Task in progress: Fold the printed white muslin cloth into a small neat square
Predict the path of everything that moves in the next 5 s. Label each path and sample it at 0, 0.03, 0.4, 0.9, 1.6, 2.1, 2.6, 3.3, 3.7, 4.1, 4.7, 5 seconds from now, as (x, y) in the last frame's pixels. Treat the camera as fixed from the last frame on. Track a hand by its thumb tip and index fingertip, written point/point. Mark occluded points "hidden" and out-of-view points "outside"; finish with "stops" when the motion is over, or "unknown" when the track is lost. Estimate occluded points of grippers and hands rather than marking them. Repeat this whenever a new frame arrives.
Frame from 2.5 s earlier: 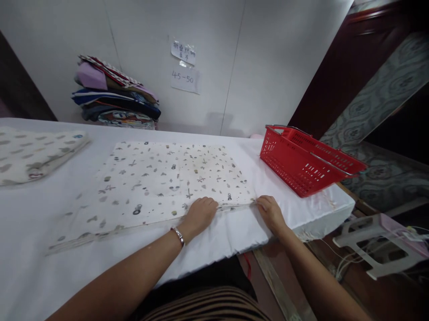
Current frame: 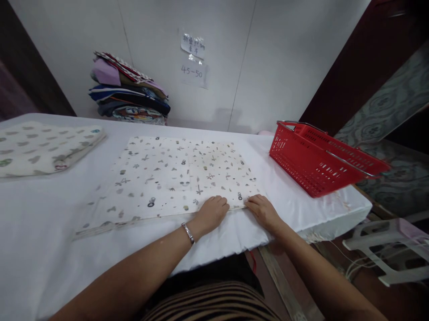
left hand: (224, 208)/(223, 213) (224, 208)/(223, 214) (224, 208)/(223, 213) (225, 208)/(226, 210) (187, 213)/(191, 212) (189, 209)/(191, 210) (194, 210)/(195, 213) (195, 212)/(197, 216) (200, 216)/(200, 214) (202, 214)/(202, 216) (207, 212)/(206, 215) (209, 210)/(209, 212)
right hand: (247, 207)/(243, 205) (247, 207)/(243, 205) (241, 209)/(236, 206) (230, 212)/(224, 210) (228, 210)/(224, 208) (217, 211)/(212, 210) (216, 211)/(212, 210) (217, 211)/(212, 209) (220, 209)/(213, 209) (217, 210)/(212, 209) stops

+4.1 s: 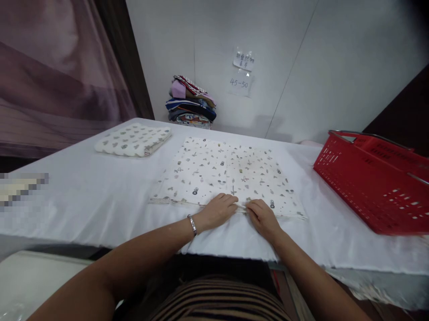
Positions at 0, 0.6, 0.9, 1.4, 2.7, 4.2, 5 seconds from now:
right hand: (249, 210)/(244, 207) (250, 207)/(244, 205) (250, 207)/(243, 205) (249, 211)/(243, 207) (245, 212)/(240, 210) (246, 210)/(242, 209) (240, 210)/(237, 207)

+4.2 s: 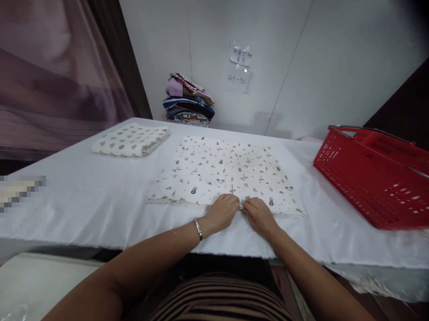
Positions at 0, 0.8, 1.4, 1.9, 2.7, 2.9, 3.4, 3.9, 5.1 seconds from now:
left hand: (235, 207)/(238, 210) (232, 205)/(232, 208) (211, 205)/(212, 208) (217, 204)/(217, 207) (217, 206)/(219, 205) (216, 204)/(218, 206) (212, 202)/(212, 206) (215, 208)/(217, 206) (217, 205)/(219, 206)

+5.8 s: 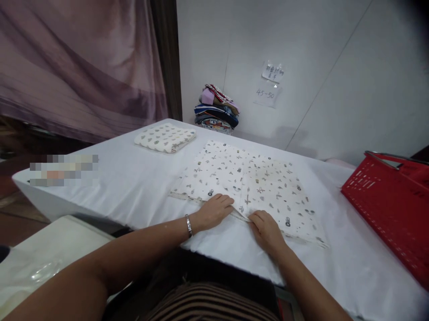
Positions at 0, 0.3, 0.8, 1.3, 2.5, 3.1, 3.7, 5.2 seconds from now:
printed white muslin cloth: (243, 178) (244, 179) (243, 178) (243, 178) (235, 177) stops
right hand: (252, 221)/(248, 220) (248, 219)/(243, 217) (239, 215)/(236, 214) (238, 215)/(235, 216) (333, 241)/(327, 239) (322, 236)/(331, 244) (316, 239)/(327, 247) (326, 237)/(323, 230)

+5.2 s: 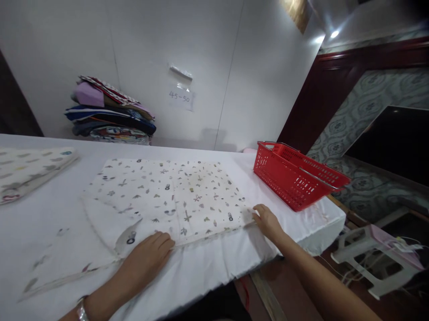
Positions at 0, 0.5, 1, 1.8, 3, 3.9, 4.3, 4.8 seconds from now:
printed white muslin cloth: (163, 199) (165, 199) (167, 202) (169, 201) (178, 202) stops
left hand: (170, 247)/(170, 252) (166, 250)/(169, 256) (165, 253)/(167, 257) (168, 256)/(166, 259) (159, 259)/(156, 259) (82, 239)/(70, 241) (49, 259)/(37, 271) (63, 272)/(40, 282)
right hand: (253, 215)/(250, 211) (237, 214)/(238, 201) (233, 205)/(236, 194) (217, 214)/(215, 202) (170, 265)/(163, 248) stops

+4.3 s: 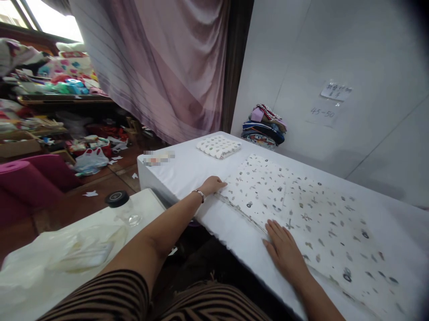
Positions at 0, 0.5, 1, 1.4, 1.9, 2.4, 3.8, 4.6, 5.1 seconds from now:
left hand: (226, 184)/(222, 186) (227, 193)/(221, 191) (221, 190)/(217, 185) (248, 214)/(248, 213) (253, 213)/(250, 216) (251, 216)/(246, 221) (260, 221)/(255, 226) (256, 221)/(256, 221) (243, 213)/(250, 214)
right hand: (264, 241)/(265, 225) (265, 241)/(264, 225) (264, 238)/(262, 223) (269, 231)/(265, 223) (270, 228)/(264, 226) (266, 230)/(262, 228) (270, 227)/(264, 226) (267, 227)/(264, 227) (266, 228)/(264, 228)

